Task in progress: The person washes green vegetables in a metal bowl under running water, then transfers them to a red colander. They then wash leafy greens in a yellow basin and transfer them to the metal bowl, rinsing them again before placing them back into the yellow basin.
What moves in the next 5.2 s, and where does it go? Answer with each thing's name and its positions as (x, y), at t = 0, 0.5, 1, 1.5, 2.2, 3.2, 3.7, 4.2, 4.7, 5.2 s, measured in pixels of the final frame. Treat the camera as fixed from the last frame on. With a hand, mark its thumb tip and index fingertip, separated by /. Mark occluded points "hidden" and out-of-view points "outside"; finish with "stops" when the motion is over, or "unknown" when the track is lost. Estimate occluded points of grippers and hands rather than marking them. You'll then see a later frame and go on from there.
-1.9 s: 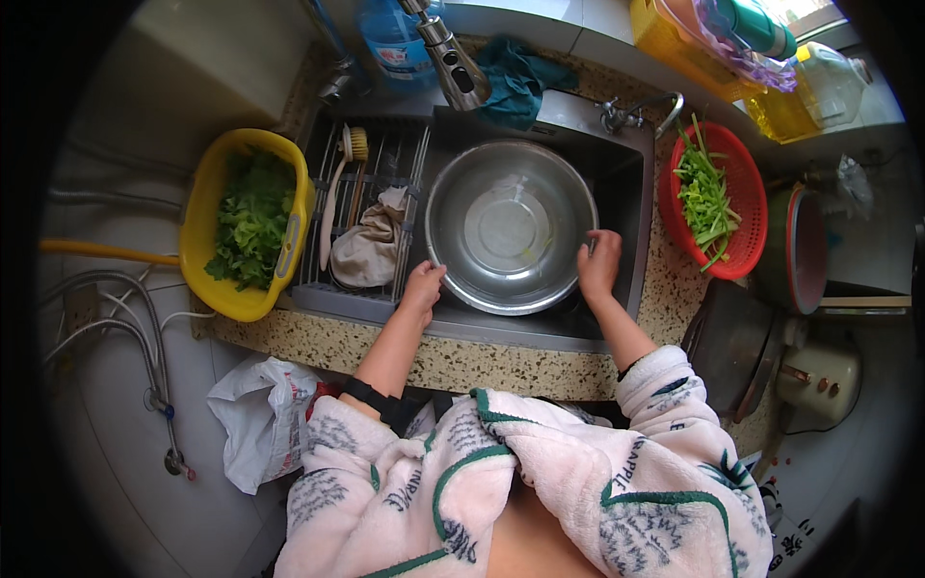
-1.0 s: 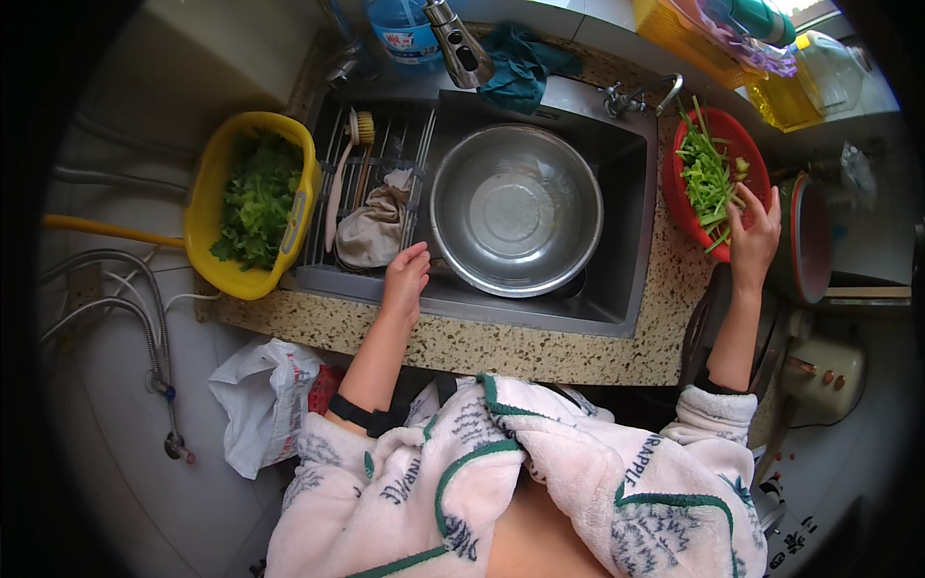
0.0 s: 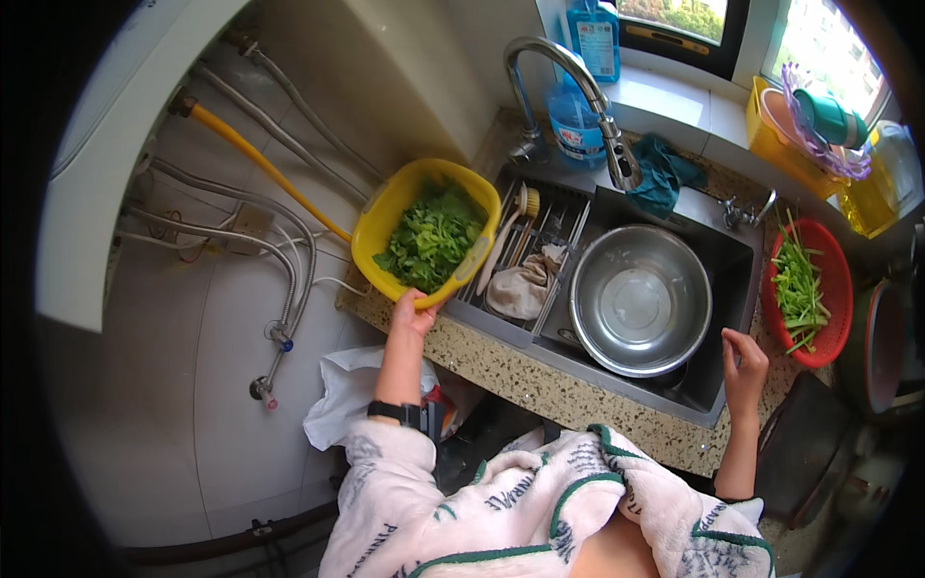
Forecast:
yellow plastic basin: (426, 234) (529, 272) (669, 325) (680, 340) (676, 317) (679, 334) (667, 333) (646, 309) (657, 316) (676, 323)
bunch of leafy greens: (429, 238) (519, 273) (662, 332) (681, 325) (612, 300) (593, 288) (593, 288) (623, 304) (608, 296) (630, 317)
left hand: (420, 292)/(423, 291) (477, 338)/(473, 326) (590, 357)/(589, 353) (625, 370)/(648, 380) (646, 376)/(673, 394) (640, 388)/(669, 401) (605, 367)/(628, 364) (580, 338)/(582, 311) (587, 340)/(593, 305) (601, 342)/(610, 302)
right hand: (730, 341)/(730, 332) (687, 356)/(689, 346) (723, 365)/(741, 329) (736, 276)/(738, 296) (685, 238)/(697, 258) (719, 270)/(731, 291) (749, 351)/(743, 357) (655, 326)/(674, 302) (617, 313)/(619, 291) (629, 278)/(634, 274)

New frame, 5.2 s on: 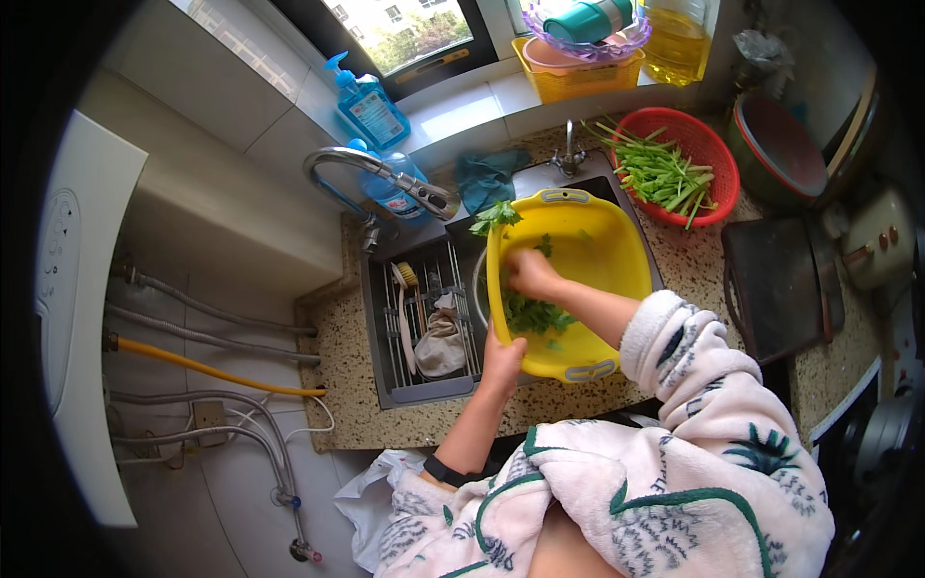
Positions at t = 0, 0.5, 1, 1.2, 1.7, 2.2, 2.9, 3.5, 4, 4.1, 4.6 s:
yellow plastic basin: (568, 285) (565, 289) (540, 283) (544, 284) (545, 282) (517, 290) (532, 291) (526, 289) stops
bunch of leafy greens: (535, 308) (533, 301) (516, 301) (526, 304) (521, 297) (499, 308) (509, 305) (506, 304) stops
left hand: (523, 344)/(509, 309) (521, 340)/(501, 299) (503, 343)/(486, 310) (505, 346)/(489, 311) (503, 346)/(480, 306) (481, 352)/(459, 316) (486, 350)/(470, 312) (481, 347)/(460, 310) (481, 345)/(460, 309) (481, 345)/(460, 309) (465, 336)/(457, 305)
right hand: (514, 278)/(516, 273) (494, 231)/(504, 218) (547, 279)/(548, 260) (549, 234)/(549, 234) (547, 226)/(536, 212) (591, 241)/(590, 253) (534, 214)/(542, 202) (587, 232)/(597, 229) (657, 259)/(641, 260) (674, 262)/(656, 270) (742, 426)/(736, 429)

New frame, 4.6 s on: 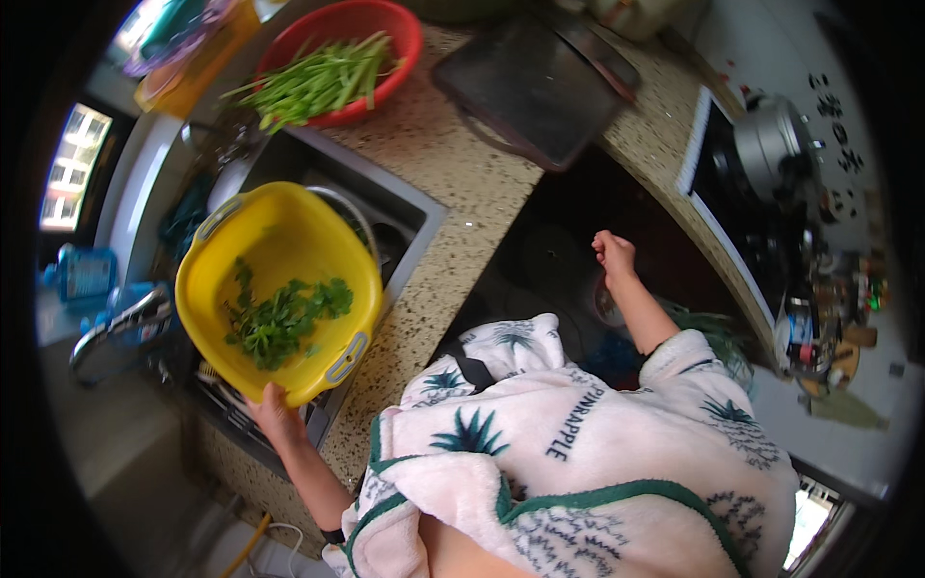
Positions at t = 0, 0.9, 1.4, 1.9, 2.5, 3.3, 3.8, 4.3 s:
yellow plastic basin: (279, 293) (283, 282) (281, 287) (284, 283) (262, 282) (253, 277) (250, 269) (229, 270)
bunch of leafy greens: (282, 318) (285, 310) (279, 316) (279, 309) (294, 293) (288, 287) (308, 288) (331, 267)
left hand: (276, 385)/(251, 364) (271, 375)/(248, 351) (284, 378)/(251, 355) (288, 378)/(258, 355) (273, 376)/(238, 356) (263, 372)/(223, 354) (262, 368)/(221, 350) (246, 356)/(206, 342)
right hand: (598, 231)/(595, 238) (652, 291)/(652, 287) (364, 255)/(347, 246) (261, 260)/(243, 242) (313, 317)/(298, 317) (283, 290)/(269, 277) (290, 322)/(280, 308) (330, 305)/(317, 290)

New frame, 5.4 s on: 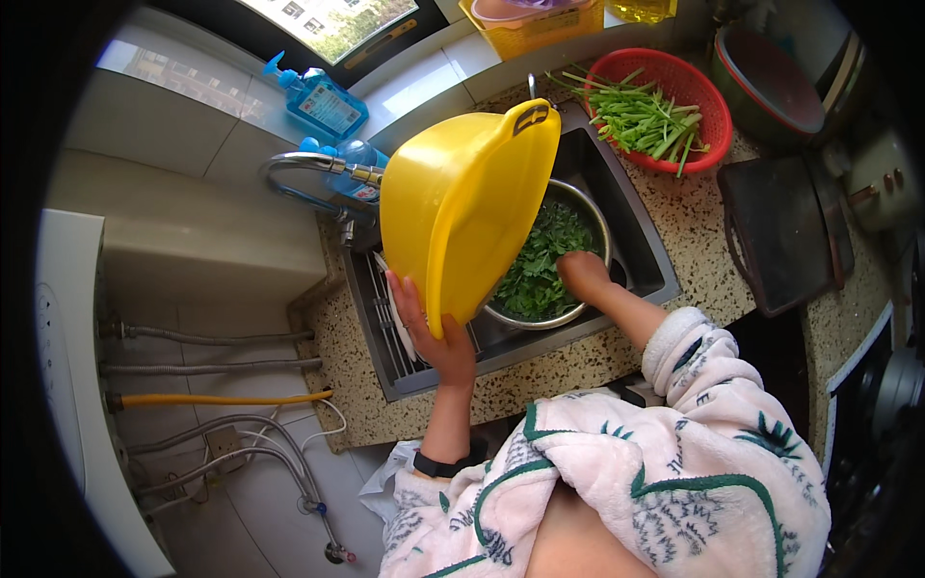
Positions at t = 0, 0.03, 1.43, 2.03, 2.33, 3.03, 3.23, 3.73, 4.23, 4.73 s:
yellow plastic basin: (468, 210) (465, 210) (355, 347) (370, 325) (376, 322) (375, 321) (375, 320) (378, 321) (379, 320) hidden
left hand: (445, 305)/(406, 278) (442, 309)/(403, 283) (381, 393)/(378, 390) (440, 376)/(432, 373) (424, 369)/(426, 367) (416, 390)/(421, 389) (412, 389)/(415, 387) (403, 386)/(406, 383) (405, 386)/(406, 384) unknown
right hand: (571, 278)/(565, 277) (569, 278)/(564, 277) (580, 275)/(573, 276) (587, 297)/(538, 276) (559, 263)/(537, 247) (559, 288)/(529, 269) (549, 265)/(536, 257) (537, 284)/(519, 266) (518, 226)/(518, 209) (520, 292)/(502, 271)

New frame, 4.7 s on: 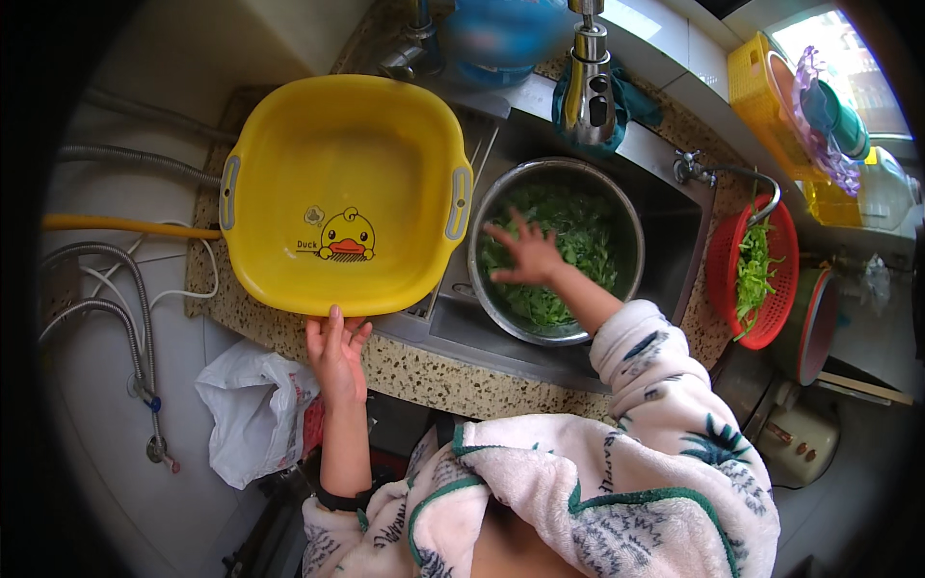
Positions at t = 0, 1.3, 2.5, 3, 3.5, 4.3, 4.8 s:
right hand: (505, 267)/(502, 229) (547, 282)/(544, 252) (543, 264)/(540, 236) (544, 230)/(568, 201) (547, 217)/(559, 205) (523, 240)/(531, 200) (563, 241)/(582, 207)

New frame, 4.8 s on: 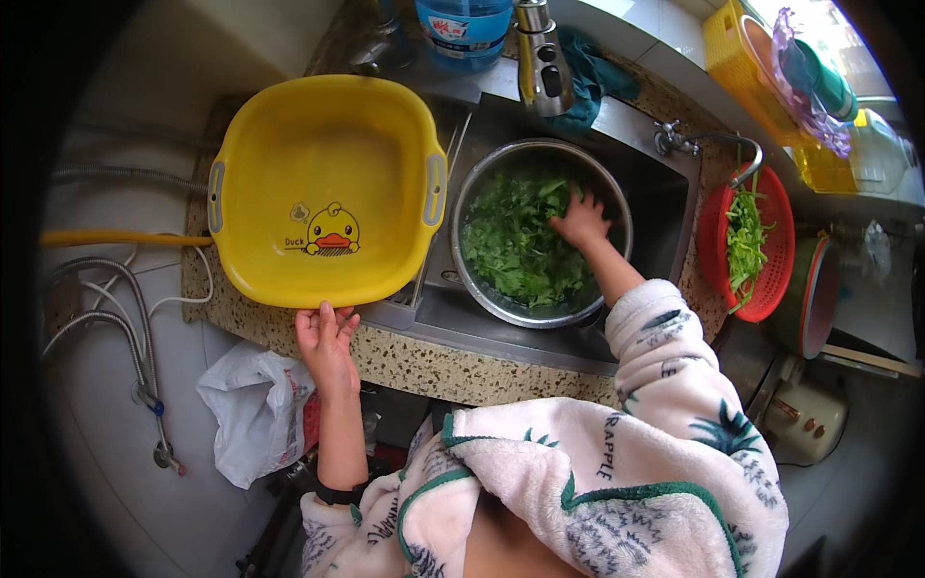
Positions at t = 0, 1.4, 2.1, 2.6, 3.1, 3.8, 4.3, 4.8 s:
right hand: (549, 223)/(567, 188) (530, 250)/(518, 224) (535, 237)/(555, 205) (543, 241)/(549, 224) (533, 259)/(520, 224) (494, 262)/(489, 219) (521, 205)/(536, 166) (528, 243)/(535, 220)

